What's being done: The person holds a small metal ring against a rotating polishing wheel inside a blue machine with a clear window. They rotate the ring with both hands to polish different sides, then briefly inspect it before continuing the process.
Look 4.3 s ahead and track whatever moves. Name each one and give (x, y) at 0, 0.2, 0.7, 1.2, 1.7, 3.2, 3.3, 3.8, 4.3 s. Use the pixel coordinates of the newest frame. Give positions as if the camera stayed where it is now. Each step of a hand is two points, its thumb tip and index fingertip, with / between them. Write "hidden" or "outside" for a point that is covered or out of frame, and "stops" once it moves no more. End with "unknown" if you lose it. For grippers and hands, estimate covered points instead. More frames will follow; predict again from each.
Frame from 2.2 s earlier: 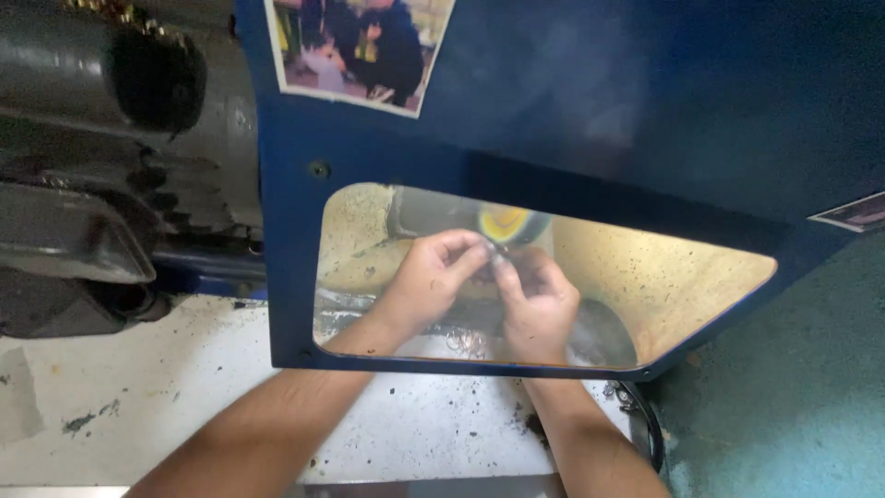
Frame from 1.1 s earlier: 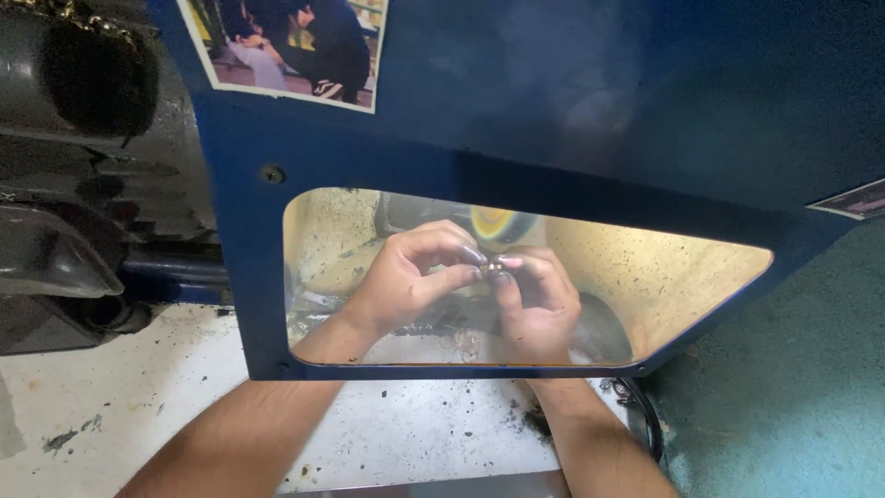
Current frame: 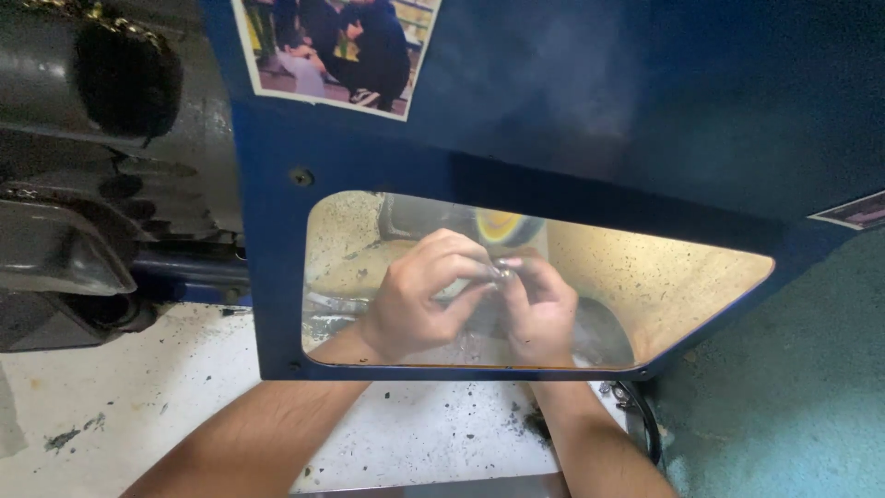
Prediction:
small metal ring: (502, 273) (507, 282) (504, 279) (492, 264) (485, 248) (492, 253) (496, 273) (496, 278) (489, 274)
left hand: (497, 279)/(497, 280) (499, 288)/(500, 286) (493, 281)/(499, 278) (485, 265)/(491, 261) (476, 242)/(483, 246) (487, 249)/(499, 260) (490, 257)/(500, 266) (490, 276)/(495, 265) (487, 267)/(493, 269)
right hand: (503, 269)/(502, 263) (511, 280)/(509, 276) (507, 281)/(510, 275) (496, 271)/(520, 270) (480, 248)/(521, 254) (492, 261)/(492, 260) (497, 279)/(506, 278) (498, 284)/(505, 279) (488, 279)/(495, 272)

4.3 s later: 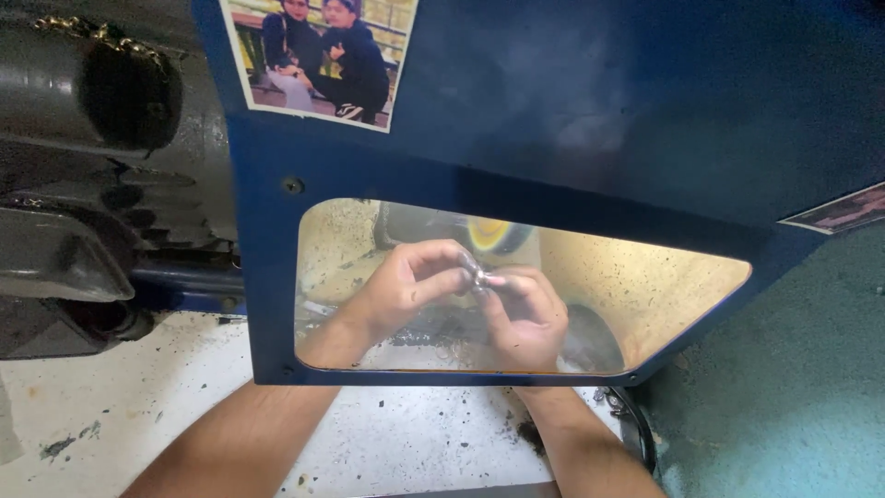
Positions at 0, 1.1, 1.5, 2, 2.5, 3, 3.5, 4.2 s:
small metal ring: (478, 279) (466, 340) (479, 387) (479, 380) (494, 385) (504, 389) (499, 390) (499, 417)
left hand: (476, 273)/(482, 274) (444, 249)/(453, 247) (450, 246)/(449, 253) (450, 247)/(447, 256) (451, 251)/(450, 255) (453, 257)/(456, 259) (497, 406)/(487, 379) (492, 420)/(488, 395)
right hand: (477, 284)/(484, 278) (470, 333)/(470, 333) (485, 385)/(479, 376) (484, 377)/(479, 372) (502, 385)/(516, 381) (508, 383)/(513, 399) (507, 383)/(529, 398) (510, 430)/(546, 432)

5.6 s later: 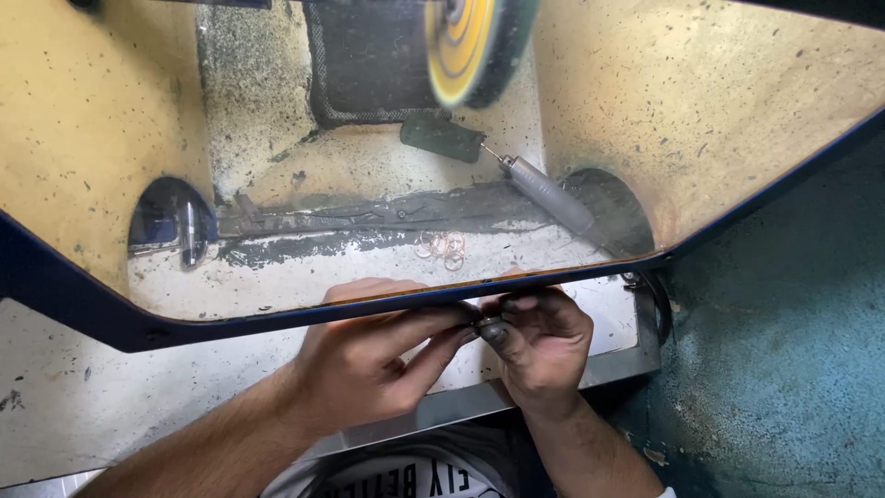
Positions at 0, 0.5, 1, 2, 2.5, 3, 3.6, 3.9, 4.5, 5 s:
small metal ring: (485, 322) (470, 283) (474, 291) (472, 302) (471, 303) (457, 212) (444, 114) (442, 111) (443, 119) (476, 190)
left hand: (473, 331)/(476, 316) (452, 278)/(465, 276) (452, 280)/(465, 278) (462, 296)/(472, 286) (462, 295)/(469, 290) (446, 218)/(444, 214) (428, 111)/(439, 104) (428, 106)/(439, 102) (426, 109)/(441, 109) (466, 184)/(471, 186)
right hand: (489, 332)/(516, 310) (474, 275)/(481, 276) (477, 287)/(482, 283) (484, 308)/(489, 296) (481, 310)/(487, 298) (459, 213)/(460, 202) (453, 114)/(448, 114) (457, 108)/(455, 118) (454, 121)/(453, 131) (477, 192)/(487, 185)

